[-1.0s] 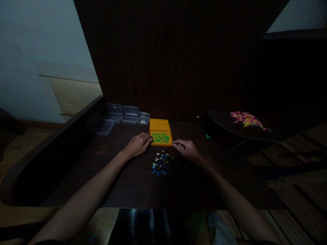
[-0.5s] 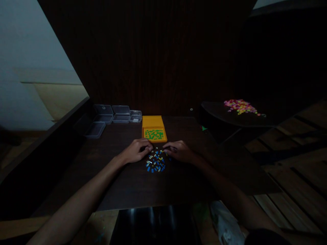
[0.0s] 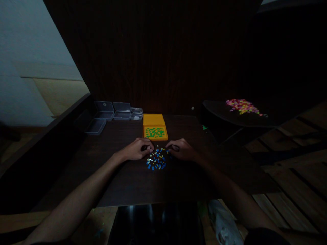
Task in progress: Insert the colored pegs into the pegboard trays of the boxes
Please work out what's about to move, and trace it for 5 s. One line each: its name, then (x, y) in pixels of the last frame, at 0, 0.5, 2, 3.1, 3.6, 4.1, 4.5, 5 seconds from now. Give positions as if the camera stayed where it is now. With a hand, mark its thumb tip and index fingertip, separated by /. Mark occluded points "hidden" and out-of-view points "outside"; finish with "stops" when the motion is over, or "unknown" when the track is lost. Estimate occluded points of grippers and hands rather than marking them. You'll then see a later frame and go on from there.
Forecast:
left hand: (153, 150)/(154, 152) (151, 149)/(154, 150) (151, 153)/(155, 153) (152, 156)/(156, 153) (150, 150)/(156, 148) (148, 148)/(156, 145) (149, 149)/(158, 143) (150, 150)/(159, 146)
right hand: (169, 151)/(166, 149) (168, 152)/(166, 152) (166, 155)/(165, 153) (165, 164)/(166, 157) (171, 144)/(167, 143) (169, 146)/(165, 146) (168, 147)/(164, 148) (167, 150)/(164, 151)

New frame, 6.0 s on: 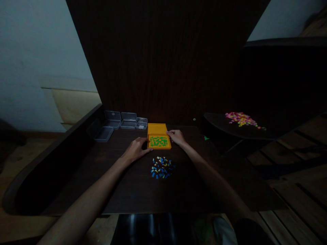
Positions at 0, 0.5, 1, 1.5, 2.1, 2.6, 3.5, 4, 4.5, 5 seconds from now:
yellow hinged box with green pegs: (158, 137) (160, 135) (159, 131) (159, 128) stops
clear hinged plastic box: (129, 121) (129, 121) (129, 121) (129, 121) (129, 121) (129, 121) (129, 124) (156, 133) (162, 140) (163, 138)
left hand: (152, 149)/(150, 142) (153, 149)/(152, 143) (151, 143)/(152, 138) (151, 140)/(152, 135) (151, 138)/(151, 132) (136, 133)/(138, 128) (127, 134)/(131, 132) (148, 145)/(157, 141) (157, 153)/(166, 150) (159, 149)/(156, 133)
right hand: (167, 132)/(166, 135) (168, 132)/(168, 133) (168, 129)/(167, 130) (169, 127)/(169, 128) (171, 146)/(169, 145) (170, 147)/(169, 148) (170, 148)/(168, 149) (168, 148)/(169, 137) (166, 153)/(166, 139) (167, 153)/(170, 133)

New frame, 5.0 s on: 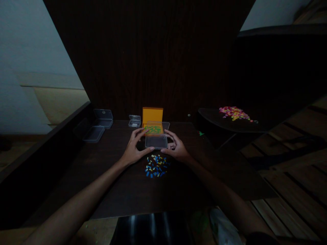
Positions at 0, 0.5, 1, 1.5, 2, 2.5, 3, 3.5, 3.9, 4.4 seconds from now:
clear hinged plastic box: (157, 136) (153, 138) (152, 137) (152, 137) (158, 144) (160, 145) (157, 141) (152, 137) stops
left hand: (153, 148)/(149, 131) (153, 151)/(146, 127) (152, 150)/(144, 132) (152, 150)/(145, 137) (159, 158)/(154, 142) (160, 159)/(156, 143) (158, 155)/(153, 141) (154, 150)/(147, 137) stops
right hand: (162, 151)/(164, 130) (166, 154)/(164, 141) (168, 161)/(168, 159) (169, 152)/(168, 150) (163, 147)/(162, 146) (163, 149)/(160, 149) (167, 144)/(165, 145) (168, 162)/(168, 161) stops

